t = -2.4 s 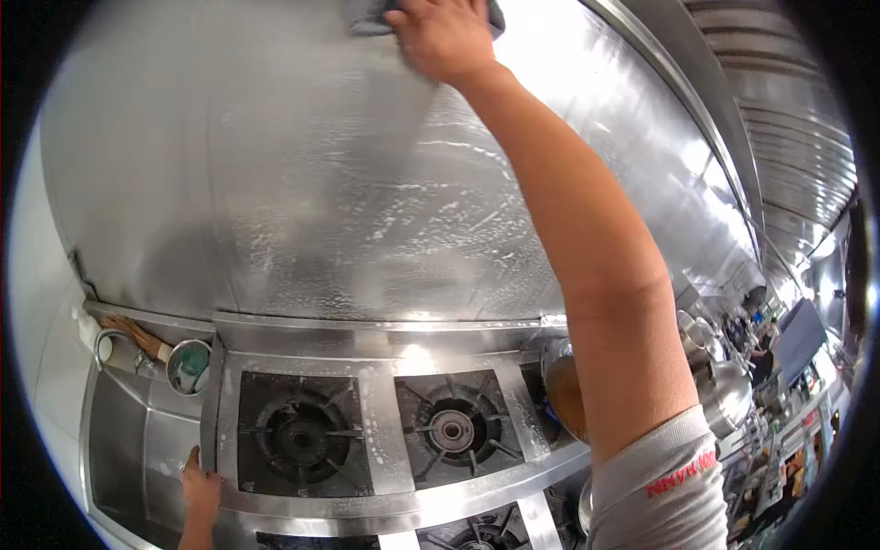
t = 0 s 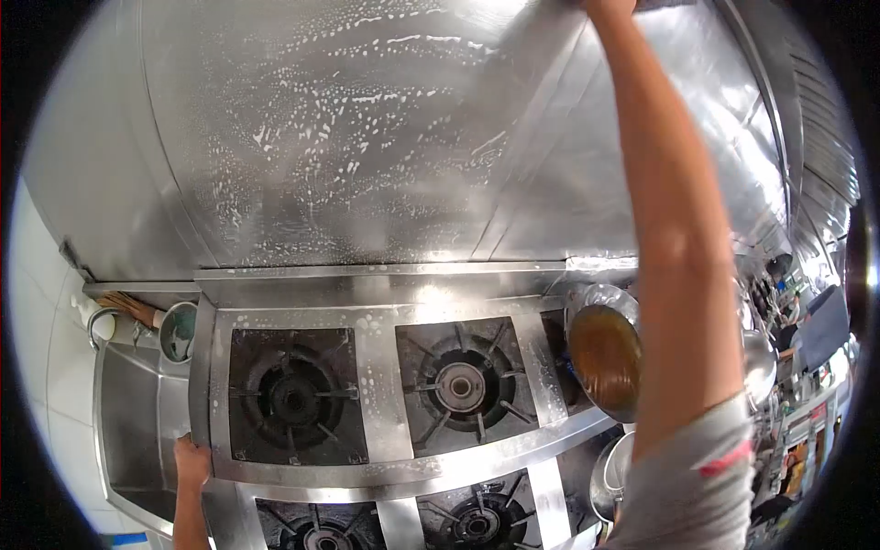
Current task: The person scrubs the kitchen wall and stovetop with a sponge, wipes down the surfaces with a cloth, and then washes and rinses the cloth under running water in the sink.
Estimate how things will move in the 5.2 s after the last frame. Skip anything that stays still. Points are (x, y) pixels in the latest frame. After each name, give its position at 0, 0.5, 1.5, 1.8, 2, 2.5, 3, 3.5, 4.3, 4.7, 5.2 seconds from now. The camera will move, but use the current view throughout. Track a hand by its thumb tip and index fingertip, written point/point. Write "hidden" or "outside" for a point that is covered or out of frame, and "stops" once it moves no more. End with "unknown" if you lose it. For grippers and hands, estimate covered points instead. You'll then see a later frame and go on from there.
gray cleaning cloth: (639, 4) (482, 106) outside (302, 254) (296, 246) (211, 123) outside (254, 252) (311, 248) (481, 289) (508, 289)
right hand: outside (492, 100)/(515, 76) unknown

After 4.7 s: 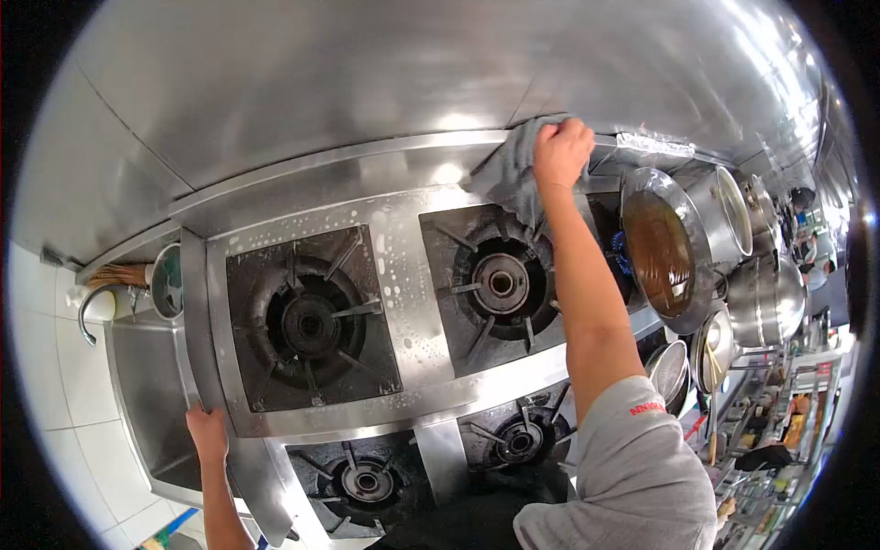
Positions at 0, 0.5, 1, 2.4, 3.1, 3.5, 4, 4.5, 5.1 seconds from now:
gray cleaning cloth: (523, 165) (552, 167) (557, 168) (322, 160) (350, 213) (212, 253) (203, 259) (243, 434) (437, 273)
left hand: (214, 412)/(213, 408) (214, 411)/(214, 413) (215, 414)/(215, 413) (217, 412)/(215, 404) (215, 410)/(215, 395) (192, 389)/(205, 390) (187, 390)/(208, 396) (182, 396)/(204, 399) (188, 390)/(209, 403)
right hand: (556, 129)/(565, 125) (594, 130)/(608, 138) (611, 133)/(601, 163) (315, 166)/(321, 147) (381, 207)/(387, 194) (205, 236)/(211, 230) (198, 259)/(206, 248) (261, 453)/(246, 447) (443, 282)/(448, 251)

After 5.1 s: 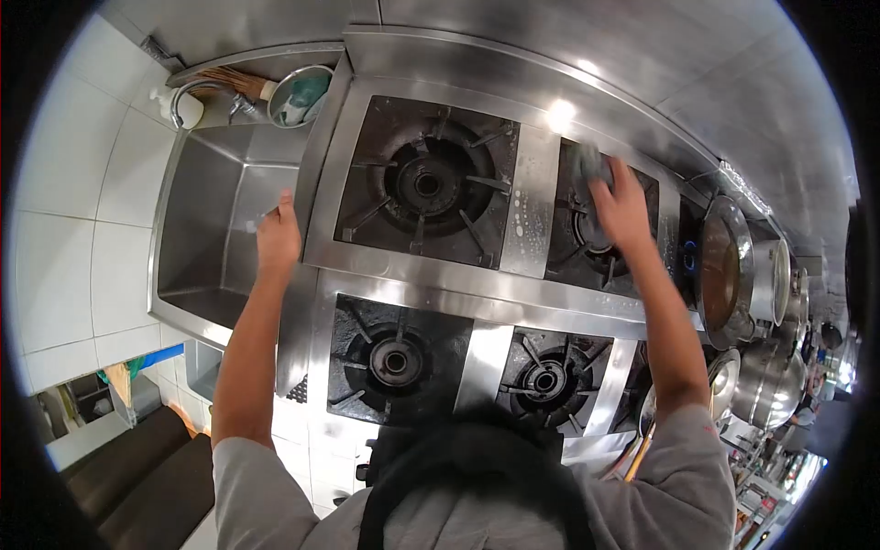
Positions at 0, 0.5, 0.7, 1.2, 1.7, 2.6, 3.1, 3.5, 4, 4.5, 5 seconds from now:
gray cleaning cloth: (591, 172) (513, 152) (531, 192) (524, 267) (526, 274) (660, 304) (662, 260) (658, 200) (601, 140) (552, 141) (654, 163)
left hand: (286, 190)/(289, 218) (286, 188)/(287, 220) (288, 188)/(291, 222) (285, 194)/(289, 216) (285, 193)/(283, 214) (281, 195)/(268, 203) (275, 199)/(265, 194) (265, 200)/(258, 203) (266, 200)/(259, 211) (280, 194)/(271, 207) (277, 200)/(265, 207)
right hand: (597, 178)/(602, 162) (486, 186)/(511, 155) (500, 237)/(522, 202) (529, 303)/(525, 285) (529, 301)/(537, 290) (653, 310)/(673, 302) (665, 256)/(675, 246) (664, 192)/(674, 183) (593, 139)/(602, 138) (554, 128)/(560, 134) (650, 142)/(659, 147)

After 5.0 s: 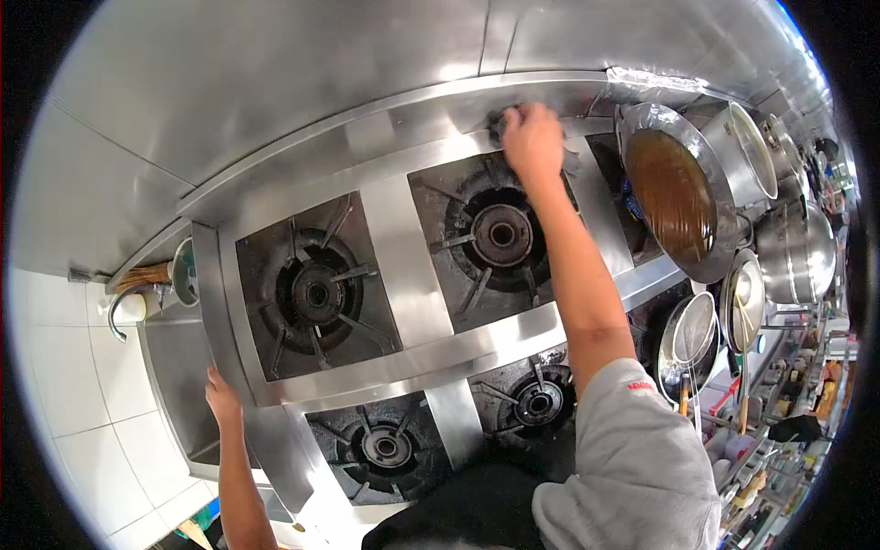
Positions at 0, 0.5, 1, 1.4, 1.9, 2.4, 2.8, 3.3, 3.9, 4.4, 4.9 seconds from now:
gray cleaning cloth: (520, 131) (595, 170) (475, 340) (529, 317) (595, 324) (352, 398) (296, 421) (363, 404) (289, 380) (264, 190) (215, 241)
left hand: (213, 368)/(214, 371) (209, 365)/(216, 373) (210, 361)/(221, 371) (213, 361)/(215, 365) (210, 360)/(216, 367) (212, 364)/(220, 369) (218, 362)/(226, 370) (213, 368)/(227, 375) stops
right hand: (499, 112)/(517, 108) (543, 188)/(570, 157) (425, 393)/(436, 350) (529, 358)/(519, 334) (596, 307)/(588, 310) (309, 382)/(319, 382) (320, 437)/(309, 419) (371, 421)/(360, 398) (313, 355)/(303, 346) (252, 186)/(261, 168) (218, 255)/(210, 245)

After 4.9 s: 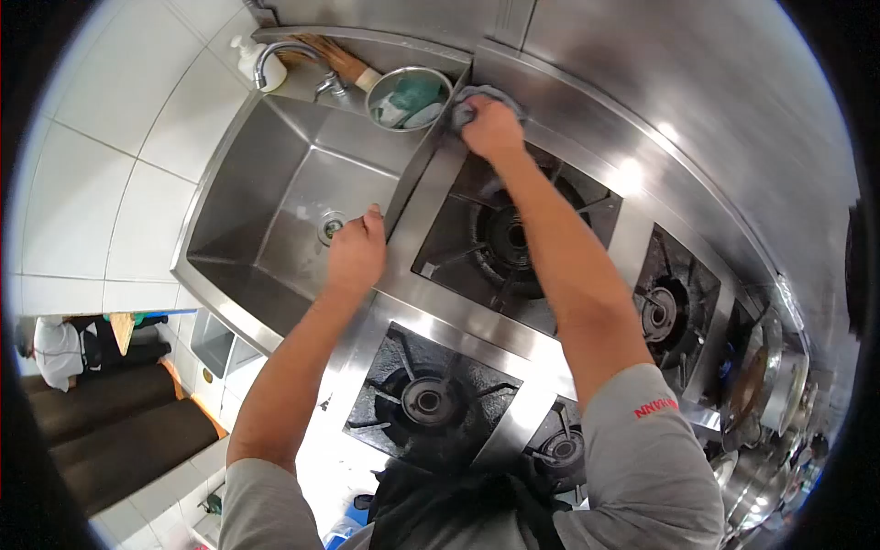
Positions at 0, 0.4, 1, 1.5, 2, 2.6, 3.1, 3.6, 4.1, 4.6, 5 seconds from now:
gray cleaning cloth: (481, 106) (399, 272) (523, 531) outside outside outside (403, 530) (371, 492) (348, 89) (428, 105) (450, 113)
left hand: (373, 207)/(376, 237) (373, 204)/(372, 220) (357, 215)/(362, 218) (262, 436)/(255, 428) (254, 457)/(257, 455) (217, 371)/(225, 376) (184, 316)/(195, 315) (272, 129)/(279, 114) (316, 102)/(323, 89) (296, 127)/(300, 112) (339, 172)/(357, 161)
right hand: (474, 120)/(468, 102) (394, 312)/(387, 293) (551, 533)/(539, 519) outside outside outside outside/(422, 541) (394, 544)/(397, 506) (356, 57)/(379, 60) (406, 111)/(427, 97) (419, 134)/(433, 136)

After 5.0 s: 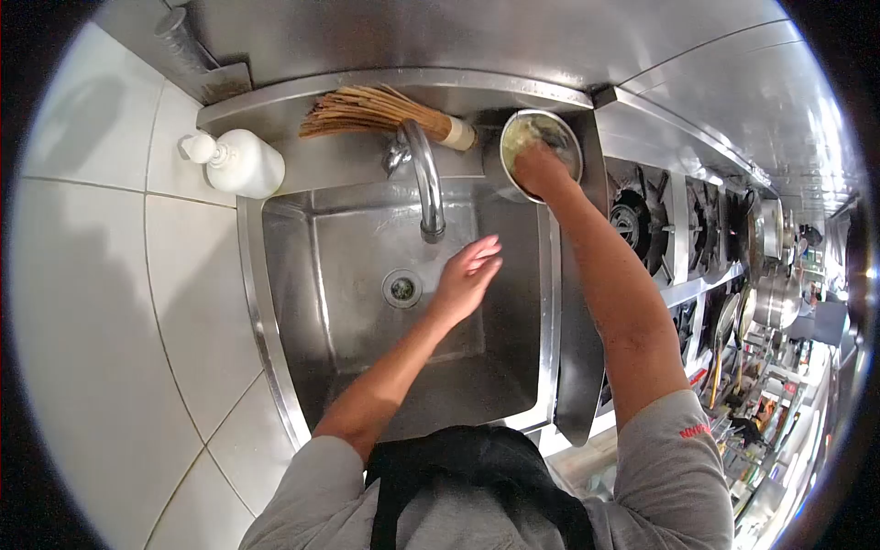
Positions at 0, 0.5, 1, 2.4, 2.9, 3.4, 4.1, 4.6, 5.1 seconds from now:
gray cleaning cloth: (538, 142) (582, 158) (697, 355) (408, 285) (413, 276) (444, 272) (437, 290) (411, 232) (418, 268)
left hand: (497, 262)/(492, 236) (536, 229)/(500, 186) (680, 316)/(694, 262) (406, 232)/(433, 229) (415, 234)/(433, 241) (444, 278)/(439, 254) (382, 300)/(369, 289) (395, 227)/(418, 226) (416, 233)/(433, 240)
right hand: (516, 174)/(524, 169) (647, 119)/(626, 117) unknown

